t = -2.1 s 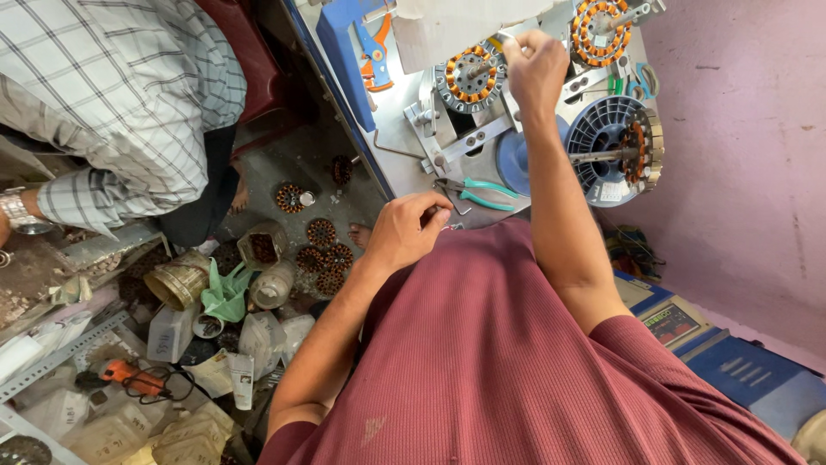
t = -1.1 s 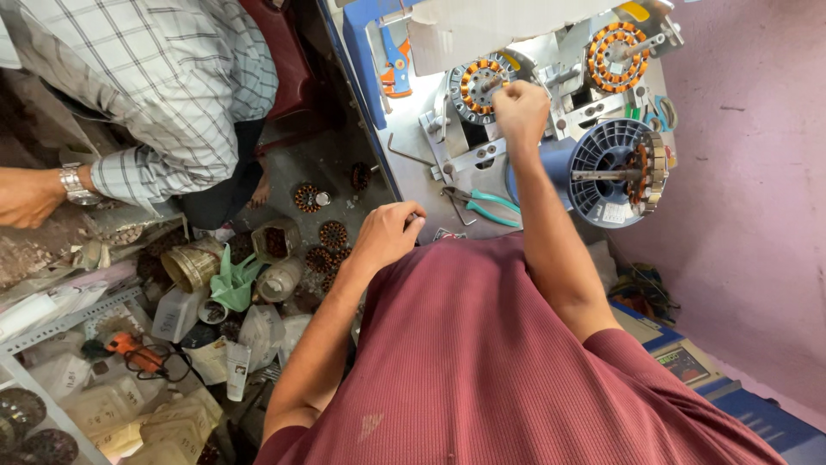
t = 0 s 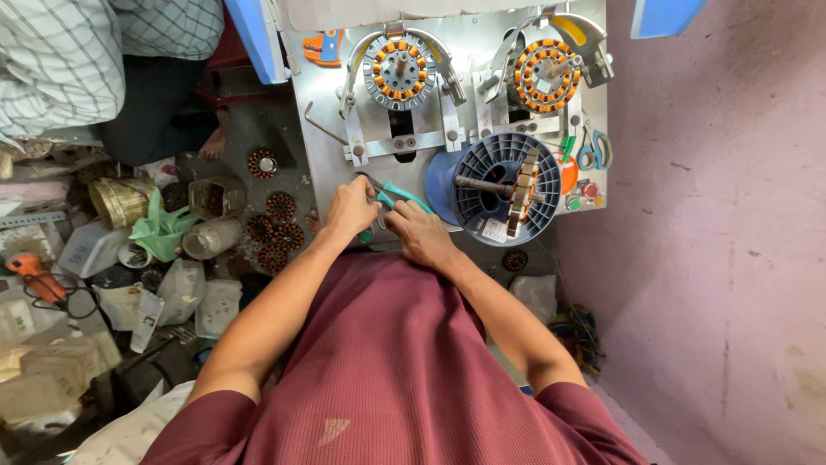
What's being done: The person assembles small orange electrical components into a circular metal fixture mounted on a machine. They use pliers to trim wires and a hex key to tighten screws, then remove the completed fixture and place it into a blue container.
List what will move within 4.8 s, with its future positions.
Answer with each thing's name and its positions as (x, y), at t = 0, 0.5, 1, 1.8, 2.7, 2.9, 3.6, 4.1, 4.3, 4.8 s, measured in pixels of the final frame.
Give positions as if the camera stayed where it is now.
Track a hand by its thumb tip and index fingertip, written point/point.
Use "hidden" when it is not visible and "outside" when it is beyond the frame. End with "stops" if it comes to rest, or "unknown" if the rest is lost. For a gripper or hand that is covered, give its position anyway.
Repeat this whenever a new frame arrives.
small silver hex key: hidden hidden (428, 138) (412, 136) (413, 138) (412, 135) (413, 136) (421, 135) stops
left hand: (378, 202)/(368, 194) (431, 128)/(428, 117) (429, 114)/(421, 104) (412, 117)/(405, 107) (398, 111)/(403, 109) (398, 109)/(402, 107) (408, 123)/(409, 114) (409, 113)/(407, 103) stops
right hand: (395, 228)/(390, 223) (421, 162)/(431, 156) (419, 151)/(432, 141) (410, 150)/(419, 139) (410, 146)/(416, 139) (411, 146)/(415, 143) (411, 150)/(414, 149) (425, 139)/(422, 138) stops

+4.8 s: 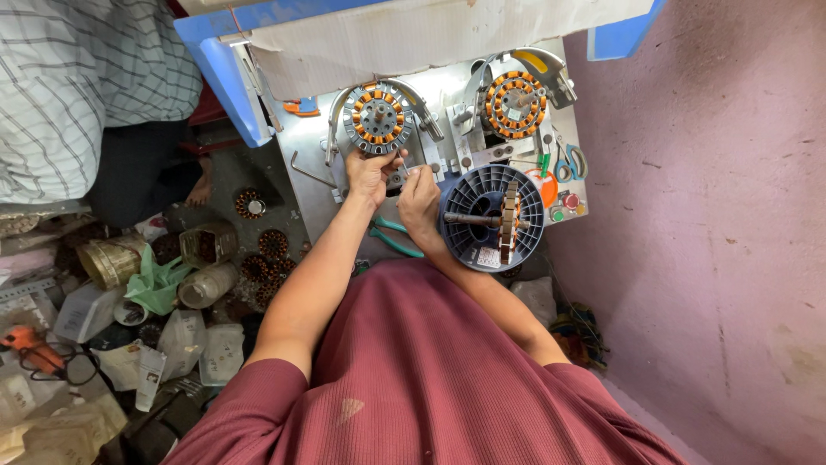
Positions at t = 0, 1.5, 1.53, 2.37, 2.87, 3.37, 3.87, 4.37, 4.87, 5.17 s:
small silver hex key: (405, 169) (402, 164) (402, 164) (315, 239) (277, 215) stops
left hand: (395, 148)/(389, 136) (396, 153)/(387, 138) (396, 153)/(387, 139) (319, 236)/(310, 233) (481, 308)/(478, 293) (554, 409)/(568, 403) (572, 447)/(586, 445) outside outside outside
right hand: (414, 167)/(410, 173) (419, 164)/(408, 175) (419, 165)/(408, 175) (377, 272)/(381, 270) (617, 451)/(628, 441) outside outside unknown

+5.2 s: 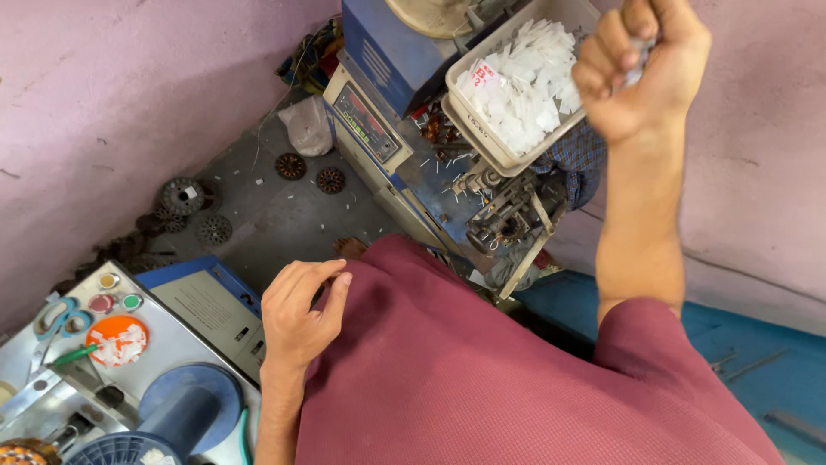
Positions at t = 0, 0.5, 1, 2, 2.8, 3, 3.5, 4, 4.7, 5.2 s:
copper-wound stator with long shaft: (66, 422) (66, 422) (66, 422) (66, 422) outside outside outside outside outside outside
blue plastic spool: (161, 437) (161, 437) (161, 437) (161, 437) (161, 437) (161, 437) (87, 446) (86, 457) (85, 462) outside
bunch of white insulation papers: (636, 62) (267, 334) outside outside outside outside hidden hidden hidden outside
left hand: (346, 274)/(338, 264) (249, 358)/(212, 353) outside outside outside outside outside outside outside outside
right hand: outside/(637, 55) (227, 282)/(242, 337) outside outside outside outside outside outside outside outside

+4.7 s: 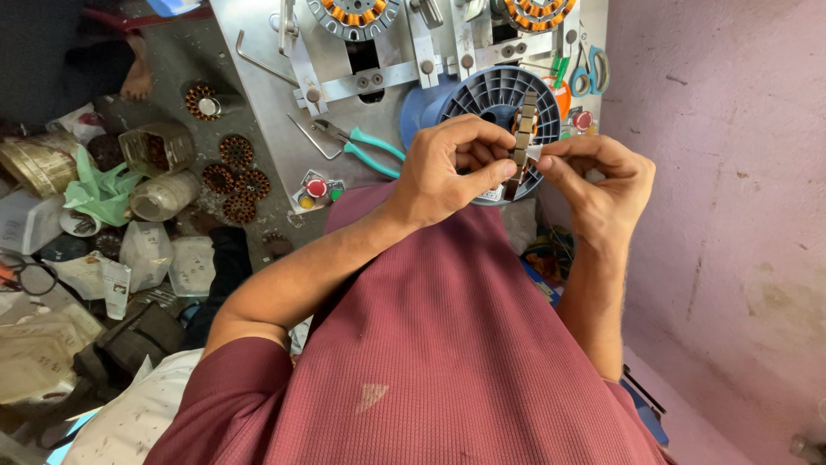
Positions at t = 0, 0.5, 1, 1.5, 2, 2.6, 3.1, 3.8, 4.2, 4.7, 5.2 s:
copper-wound stator with long shaft: (523, 143) (520, 149) (518, 142) (524, 126) (520, 129) (520, 129) (520, 129) (520, 129) (520, 129) (520, 129) (516, 145)
bunch of white insulation papers: hidden (588, 166) (586, 171) (590, 175) (566, 198) (555, 234) (547, 223) (568, 221) (580, 220) (585, 209) (574, 179)
small white insulation strip: hidden hidden hidden hidden hidden hidden (555, 205) (532, 197) (531, 189) (528, 178) (530, 140)
left hand: (511, 168)/(513, 145) (503, 156)/(511, 145) (504, 148)/(502, 144) (512, 165)/(506, 148) (524, 185)/(515, 165) (545, 239)/(544, 237) (546, 211)/(548, 198) (523, 202)/(519, 194) (522, 203)/(523, 190) (523, 191)/(524, 174) (528, 199)/(542, 100)
right hand: (539, 157)/(552, 146) (528, 156)/(540, 147) (531, 156)/(536, 148) (542, 155)/(551, 148) (587, 163)/(554, 149) (592, 166)/(540, 191) (589, 204)/(552, 194) (538, 197)/(550, 190) (532, 197)/(549, 191) (529, 179)/(546, 162) (539, 147)/(547, 135)

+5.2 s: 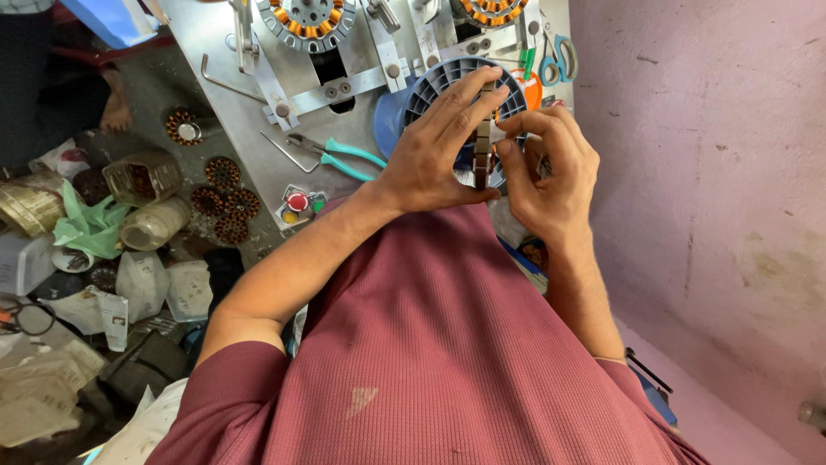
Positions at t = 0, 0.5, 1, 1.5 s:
left hand: (505, 192)/(502, 92) (507, 198)/(501, 88) (489, 177)/(482, 107) (472, 147)/(474, 130)

